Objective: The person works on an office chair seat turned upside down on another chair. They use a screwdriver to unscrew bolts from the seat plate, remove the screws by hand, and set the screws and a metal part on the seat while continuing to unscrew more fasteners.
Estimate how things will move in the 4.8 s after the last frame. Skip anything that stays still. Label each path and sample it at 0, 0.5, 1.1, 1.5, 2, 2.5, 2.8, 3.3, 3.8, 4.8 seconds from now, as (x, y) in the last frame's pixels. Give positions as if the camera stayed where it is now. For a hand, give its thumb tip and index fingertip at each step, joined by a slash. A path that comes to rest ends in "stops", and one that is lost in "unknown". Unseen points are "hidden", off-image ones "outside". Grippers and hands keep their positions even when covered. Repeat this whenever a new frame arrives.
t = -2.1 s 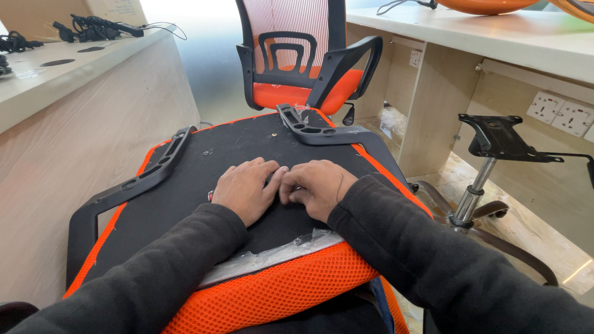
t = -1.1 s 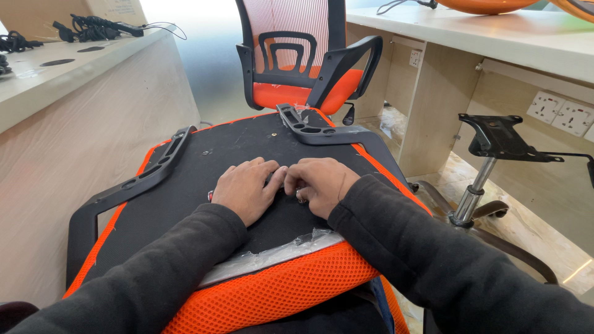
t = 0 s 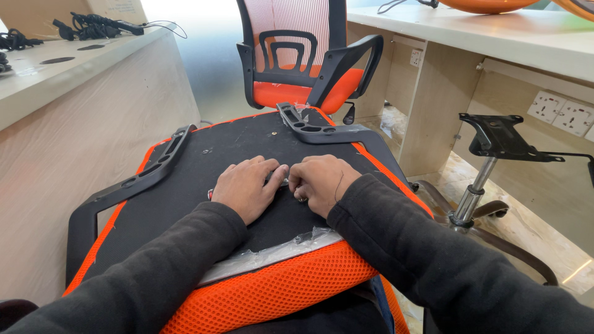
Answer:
dark metal bolt: (301, 196) (301, 197) (301, 191) (302, 196) (301, 198) (301, 196) (292, 183) (298, 189) (290, 201) (287, 202)
left hand: (284, 170)/(276, 175) (282, 171)/(276, 175) (281, 172)/(276, 173) (283, 170)/(276, 174) (283, 171)/(276, 176) (282, 170)/(276, 175) (282, 171)/(275, 176) (282, 171)/(276, 174) (282, 171)/(278, 171) (275, 177)/(286, 122)
right hand: (299, 195)/(298, 193) (297, 192)/(292, 192) (306, 190)/(287, 191) (306, 192)/(296, 194) (306, 193)/(299, 194) (305, 194)/(300, 194) (295, 193)/(304, 189) (288, 203)/(289, 187) (288, 195)/(290, 189) (283, 185)/(288, 170)

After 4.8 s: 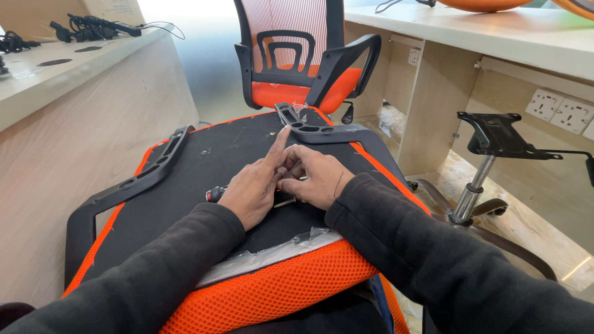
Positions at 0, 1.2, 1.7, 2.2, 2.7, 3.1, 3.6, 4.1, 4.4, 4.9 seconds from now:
red and black screwdriver: (218, 194) (218, 194) (215, 194) (253, 188) stops
dark metal bolt: (285, 202) (299, 182) (301, 183) (303, 184) (306, 193) (299, 187) stops
left hand: (273, 177)/(283, 122) (295, 190)/(299, 180) (289, 191)/(289, 176) (283, 188)/(273, 181) (283, 183)/(278, 180) stops
right hand: (282, 185)/(286, 169) (299, 167)/(302, 167) (298, 181)/(303, 178) (297, 192)/(302, 186) (301, 184)/(302, 186) (295, 188)/(302, 185) (293, 200)/(307, 195) (290, 201)/(301, 193) (291, 201)/(309, 193) (293, 200)/(308, 195)

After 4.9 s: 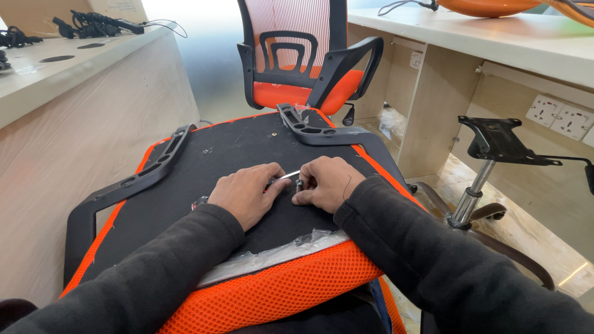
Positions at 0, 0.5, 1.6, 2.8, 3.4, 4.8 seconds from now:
red and black screwdriver: (255, 186) (255, 181) (244, 179) (242, 173) (235, 153) (294, 116)
left hand: (285, 182)/(279, 182) (284, 179)/(278, 179) (269, 173)/(261, 174) (267, 169)/(263, 162) (277, 164)/(281, 162) (296, 188)/(301, 176)
right hand: (295, 202)/(309, 197) (295, 205)/(315, 198) (293, 205)/(299, 199) (292, 211)/(312, 198) (300, 176)/(277, 136) (293, 149)/(288, 146)

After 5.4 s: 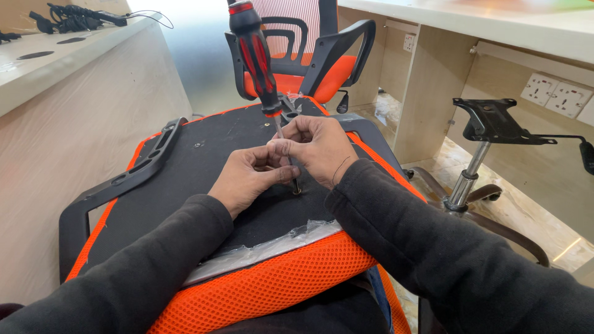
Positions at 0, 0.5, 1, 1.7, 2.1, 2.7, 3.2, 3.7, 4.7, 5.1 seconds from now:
left hand: (292, 173)/(292, 163) (290, 170)/(292, 166) (294, 169)/(300, 160) (295, 172)/(300, 166) (294, 170)/(300, 164) (295, 173)/(299, 169) (293, 175)/(300, 168) (295, 175)/(301, 173) (293, 171)/(300, 168) (296, 175)/(297, 173)
right hand: (274, 144)/(277, 140) (277, 139)/(279, 134) (281, 133)/(275, 132) (278, 135)/(276, 137) (280, 141)/(271, 137) (278, 143)/(279, 139) (283, 139)/(278, 136) (279, 140)/(275, 136) stops

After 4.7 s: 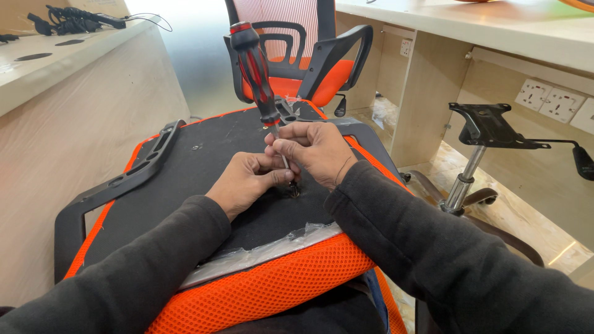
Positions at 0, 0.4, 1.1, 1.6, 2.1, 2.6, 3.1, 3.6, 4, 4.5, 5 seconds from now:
right hand: (279, 144)/(273, 140) (279, 148)/(277, 141) (280, 145)/(281, 139) (283, 141)/(276, 141) (278, 146)/(281, 142) (281, 142)/(274, 143) (278, 147)/(283, 145) (282, 147)/(281, 144) (282, 148)/(282, 145) (281, 147)/(275, 147) (277, 149)/(285, 146)

